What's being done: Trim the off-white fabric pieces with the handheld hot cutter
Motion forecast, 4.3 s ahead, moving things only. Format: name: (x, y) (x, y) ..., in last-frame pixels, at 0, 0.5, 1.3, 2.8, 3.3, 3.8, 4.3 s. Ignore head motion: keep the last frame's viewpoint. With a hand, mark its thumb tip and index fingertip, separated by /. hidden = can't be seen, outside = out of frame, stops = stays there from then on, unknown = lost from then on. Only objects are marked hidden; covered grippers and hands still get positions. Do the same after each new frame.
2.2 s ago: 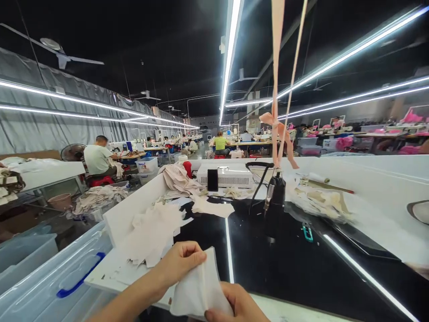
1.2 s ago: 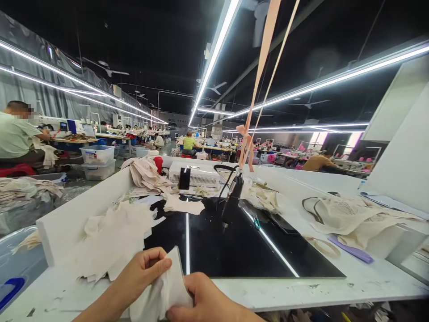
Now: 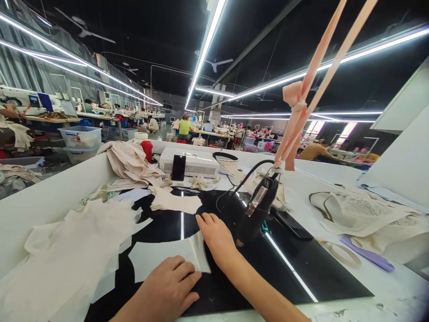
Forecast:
off-white fabric piece: (173, 255) (171, 253) (184, 256) stops
black handheld hot cutter: (258, 207) (258, 207) (264, 204) (269, 231) (268, 232) (264, 233) (263, 233)
left hand: (198, 295)/(200, 276) (196, 294)/(199, 279) (194, 302)/(204, 293) (217, 308)/(214, 303) (214, 296)/(215, 303) (215, 296)/(214, 302) (209, 289)/(213, 297)
right hand: (197, 230)/(193, 221) (195, 250)/(187, 249) (239, 213)/(248, 205) (242, 240)/(249, 224) (246, 241)/(251, 224) (240, 243)/(247, 226) (239, 241)/(247, 225)

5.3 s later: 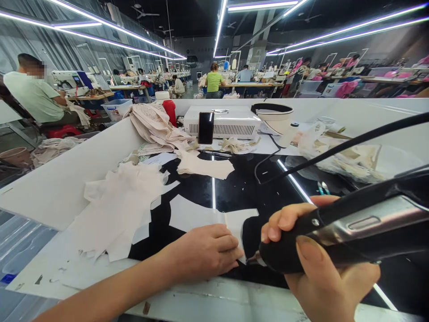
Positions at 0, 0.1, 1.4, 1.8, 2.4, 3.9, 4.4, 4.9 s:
off-white fabric piece: (210, 219) (211, 219) (211, 220) (211, 220) (211, 219) (194, 226) stops
black handheld hot cutter: (355, 227) (355, 227) (356, 221) (349, 217) (349, 217) (376, 200) (369, 201) (378, 204)
left hand: (242, 262)/(238, 254) (241, 261)/(237, 253) (240, 264)/(240, 257) (240, 263)/(240, 256) (240, 261)/(245, 253) (260, 258)/(258, 250) stops
right hand: (293, 225)/(311, 203) (294, 225)/(311, 204) (295, 224)/(310, 201) (286, 216)/(304, 199) (283, 218)/(303, 199) (303, 197)/(327, 195) (299, 198)/(324, 193) (309, 200)/(334, 196)

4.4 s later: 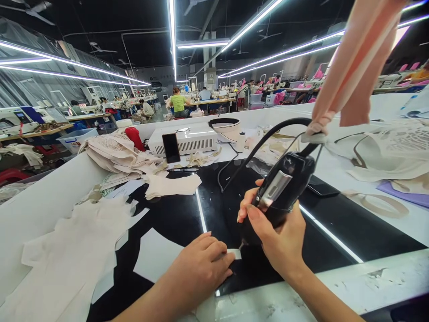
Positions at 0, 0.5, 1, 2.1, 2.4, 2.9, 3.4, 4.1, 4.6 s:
black handheld hot cutter: (280, 192) (284, 194) (291, 200) (299, 200) (294, 201) (294, 202) (293, 201) (275, 199) (285, 199)
left hand: (235, 267)/(234, 260) (235, 265)/(234, 259) (233, 265)/(235, 260) (216, 269)/(223, 271) (216, 272)/(223, 272) (215, 273)/(226, 276) (213, 275)/(232, 272) (217, 276)/(233, 273) (210, 278)/(232, 273)
right hand: (241, 201)/(255, 193) (246, 202)/(262, 193) (249, 206)/(265, 191) (253, 207)/(270, 192) (251, 210)/(267, 193) (252, 210)/(268, 193) (252, 209)/(268, 192) (239, 207)/(252, 193) (248, 207)/(262, 193)

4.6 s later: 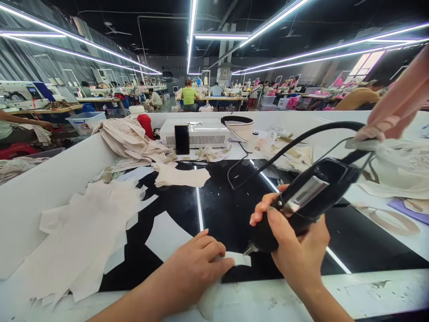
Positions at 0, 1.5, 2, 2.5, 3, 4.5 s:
off-white fabric piece: (177, 239) (182, 240) (183, 240) (186, 245) (183, 232) (182, 233)
black handheld hot cutter: (306, 199) (322, 221) (326, 231) (337, 229) (289, 196) (260, 188)
left hand: (211, 266)/(233, 265) (198, 270)/(222, 260) (200, 266)/(217, 270) (235, 316)/(232, 268) (223, 299)/(225, 259) (225, 312)/(228, 265)
right hand: (264, 203)/(279, 192) (268, 223)/(287, 206) (263, 231)/(287, 213) (274, 225)/(292, 209) (247, 201)/(264, 188) (229, 193)/(244, 182)

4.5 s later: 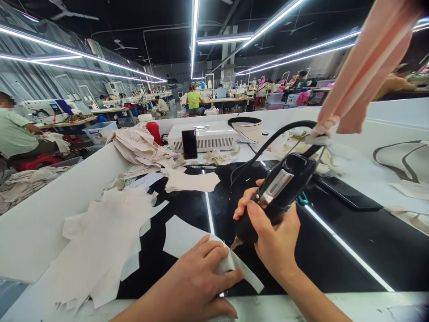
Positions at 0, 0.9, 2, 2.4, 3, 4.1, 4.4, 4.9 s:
off-white fabric piece: (194, 240) (193, 240) (233, 258) (223, 242) (224, 244) (222, 251) (228, 256) (230, 258)
black handheld hot cutter: (276, 193) (270, 193) (344, 209) (326, 208) (337, 220) (331, 230) (316, 215) (301, 211)
left hand: outside/(245, 275) outside/(247, 275) (219, 263)/(229, 265) (248, 271)/(256, 276) (253, 278)/(253, 269) (241, 286)/(246, 278) (247, 300)/(246, 279) (250, 307)/(249, 279)
right hand: (242, 199)/(258, 187) (237, 197)/(253, 187) (291, 211)/(301, 195) (281, 211)/(296, 197) (276, 223)/(296, 207) (278, 227)/(290, 212) (270, 211)/(288, 197) (260, 211)/(277, 198)

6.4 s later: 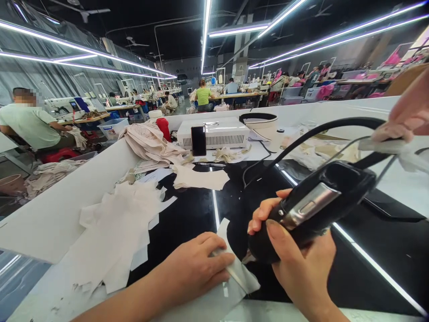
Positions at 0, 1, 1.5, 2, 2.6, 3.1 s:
black handheld hot cutter: (310, 208) (293, 194) (291, 197) (292, 196) (282, 188) (273, 185)
left hand: (232, 274)/(233, 262) (234, 279)/(237, 265) (233, 268)/(234, 255) (222, 255)/(229, 250) (224, 261)/(230, 255) (224, 260)/(232, 255)
right hand: (261, 214)/(279, 199) (251, 197)/(268, 187) (250, 200)/(267, 187) (249, 200)/(267, 188) (244, 193)/(261, 183) (239, 188)/(255, 179)

